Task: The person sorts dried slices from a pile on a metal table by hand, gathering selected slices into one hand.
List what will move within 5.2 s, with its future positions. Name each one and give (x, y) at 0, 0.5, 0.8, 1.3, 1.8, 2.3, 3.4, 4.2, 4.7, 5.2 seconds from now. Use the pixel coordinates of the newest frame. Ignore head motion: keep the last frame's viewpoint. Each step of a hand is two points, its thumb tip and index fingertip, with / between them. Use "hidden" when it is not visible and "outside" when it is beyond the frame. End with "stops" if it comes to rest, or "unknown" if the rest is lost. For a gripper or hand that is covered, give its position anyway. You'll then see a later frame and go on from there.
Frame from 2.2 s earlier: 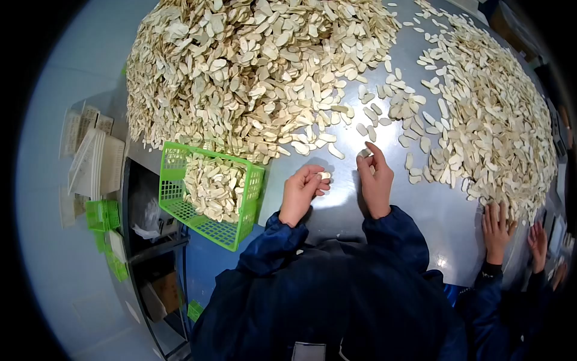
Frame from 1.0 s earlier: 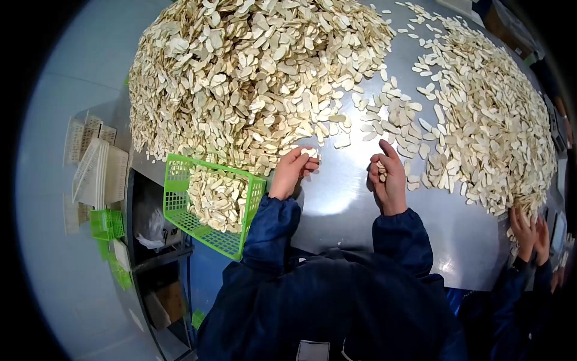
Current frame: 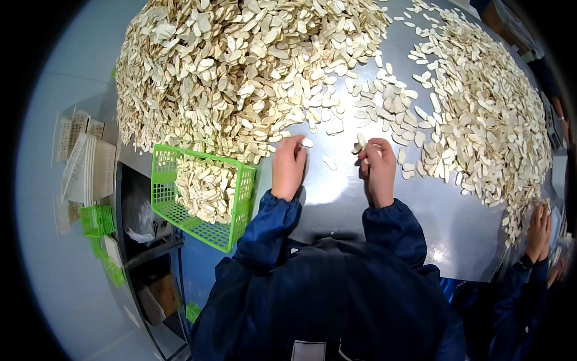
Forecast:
handful of dried slices: (364, 164) (340, 177) (352, 173) (400, 158) (354, 191) (393, 159) (385, 159) (398, 158) (376, 162) (380, 163)
left hand: (305, 150)/(303, 141) (317, 157)/(313, 148) (306, 132)/(304, 116) (312, 132)/(309, 126) (331, 109)/(334, 98) (328, 118)/(332, 117) (304, 114)/(310, 106) (323, 120)/(321, 114) (334, 120)/(332, 114) (338, 137)/(335, 132)
right hand: (369, 144)/(368, 142) (340, 155)/(324, 161) (349, 159)/(344, 144) (402, 139)/(397, 129) (349, 184)/(339, 164) (392, 145)/(386, 134) (385, 144)/(384, 128) (397, 139)/(392, 126) (373, 147)/(364, 140) (387, 139)/(375, 145)

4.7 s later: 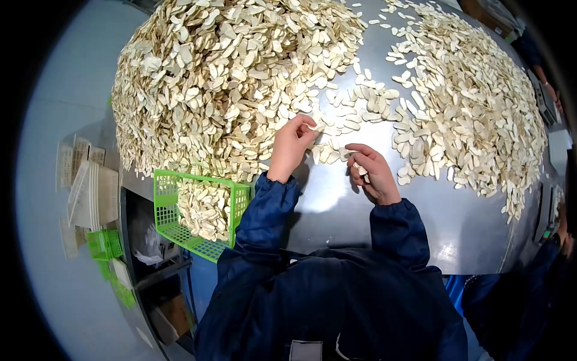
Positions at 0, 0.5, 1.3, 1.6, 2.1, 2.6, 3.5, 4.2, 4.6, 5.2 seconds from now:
handful of dried slices: (360, 169) (364, 169) (347, 171) (346, 182) (381, 163) (343, 186) (324, 222) (325, 198) (327, 192) (374, 184)
pale oblong dried slice: hidden hidden (307, 140) (307, 140) (300, 153) (289, 156) hidden hidden hidden hidden
left hand: (316, 133)/(313, 128) (322, 149)/(319, 144) (331, 165)/(332, 159) (287, 145)/(286, 140) (299, 157)/(295, 152) (289, 156)/(282, 145) (361, 144)/(357, 113) (345, 81)/(341, 64) (330, 93)/(334, 85) (325, 138)/(331, 122)
right hand: (355, 154)/(346, 149) (369, 145)/(357, 153) (350, 153)/(338, 155) (337, 172)/(331, 169) (381, 147)/(377, 136) (335, 180)/(328, 177) (312, 215)/(307, 217) (316, 195)/(307, 190) (318, 188)/(309, 186) (487, 150)/(485, 149)

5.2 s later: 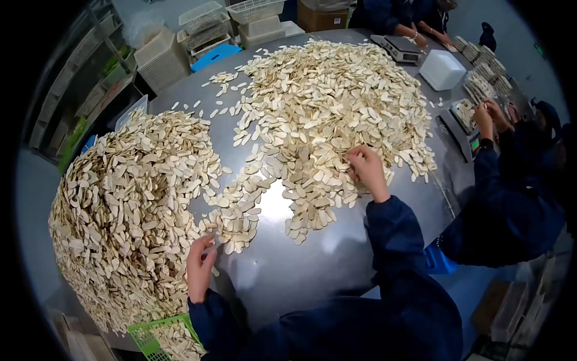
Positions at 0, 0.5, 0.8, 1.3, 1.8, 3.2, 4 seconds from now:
handful of dried slices: (271, 262) (296, 236) (312, 219) (329, 213) (271, 245) (280, 238) (280, 250)
left hand: (215, 253)/(212, 238) (205, 276)/(200, 265) (216, 270)/(208, 263) (229, 227)/(225, 224) (251, 241)/(251, 236) (238, 228)/(234, 214) (259, 259)/(261, 245)
right hand: (350, 158)/(348, 159) (355, 129)/(358, 130) (304, 202)/(297, 197) (320, 203)/(317, 189) (268, 221)/(253, 237) (275, 214)/(261, 227) (266, 245)/(254, 234)

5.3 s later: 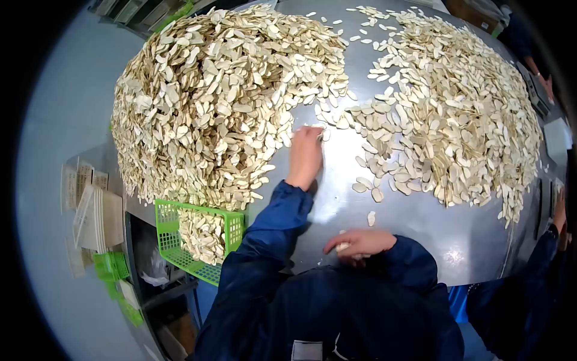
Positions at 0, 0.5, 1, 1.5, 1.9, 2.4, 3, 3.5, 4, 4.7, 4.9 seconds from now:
handful of dried slices: (345, 248) (389, 206) (348, 192) hidden hidden hidden hidden hidden hidden hidden hidden
left hand: (318, 140)/(320, 132) (322, 155)/(325, 153) (306, 212)/(309, 199) (299, 226)/(306, 217) (323, 191)/(334, 183) (312, 190)/(324, 190) (296, 222)/(309, 239) (303, 221)/(318, 231) (296, 177)/(304, 168) (312, 181)/(321, 181) (312, 200)/(327, 206)
right hand: (341, 255)/(326, 252) (386, 184)/(378, 180) (343, 170)/(332, 170) (228, 176)/(221, 170) (350, 145)/(345, 129) (357, 197)/(357, 179) (331, 186)/(331, 172) (419, 118)/(418, 107) (312, 64)/(322, 57) (323, 110)/(309, 104) (318, 169)/(304, 170)

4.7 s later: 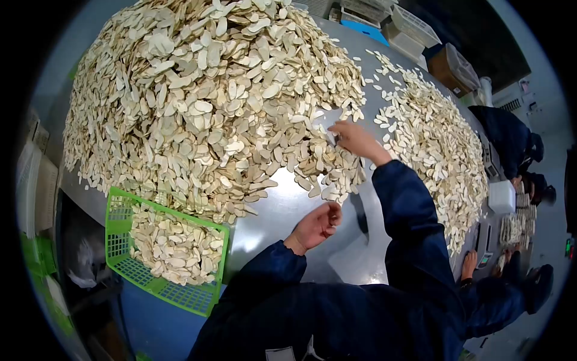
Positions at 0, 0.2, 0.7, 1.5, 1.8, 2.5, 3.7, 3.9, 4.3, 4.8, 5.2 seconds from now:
left hand: (327, 206)/(336, 208) (337, 226)/(347, 233) (339, 263)/(347, 269) (340, 268)/(346, 273) (337, 274)/(342, 280) (327, 267)/(333, 274) (316, 198)/(327, 195) (312, 200)/(321, 204) (310, 200)/(317, 205) (299, 194)/(305, 186) (291, 190)/(298, 178)
right hand: (343, 141)/(330, 130) (334, 196)/(318, 194) (328, 223)/(322, 208) (339, 194)/(337, 189) (298, 193)/(298, 187) (341, 287)/(333, 286) (373, 181)/(375, 175) (385, 184)/(381, 183) (354, 199)/(357, 198) (358, 191)/(361, 196) (334, 198)/(337, 195)

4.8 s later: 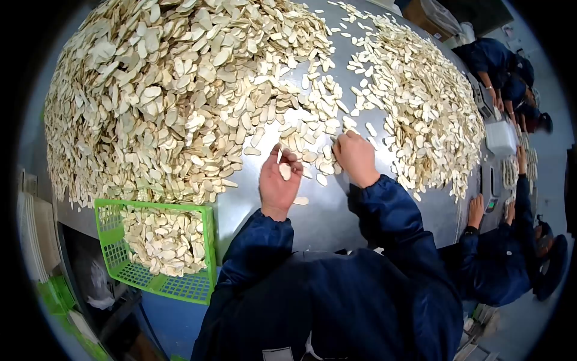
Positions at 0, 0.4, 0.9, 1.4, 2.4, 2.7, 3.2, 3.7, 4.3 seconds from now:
small bunch of dried slices: (285, 170) (278, 176) (275, 187) (273, 179) (271, 180) (271, 180) (268, 176) (256, 172) (261, 179)
left hand: (273, 156)/(278, 146) (264, 153)/(270, 139) (257, 155)/(265, 151) (260, 154)/(267, 156) (258, 154)/(261, 157) (260, 152)/(263, 167) (257, 153)/(262, 166) (244, 155)/(246, 154) (253, 155)/(254, 155)
right hand: (339, 142)/(344, 146) (313, 153)/(316, 149) (350, 154)/(349, 158) (348, 162)/(343, 151) (309, 181)/(306, 170) (378, 136)/(379, 127) (335, 121)/(334, 114) (300, 200)/(294, 193) (285, 176)/(279, 161)

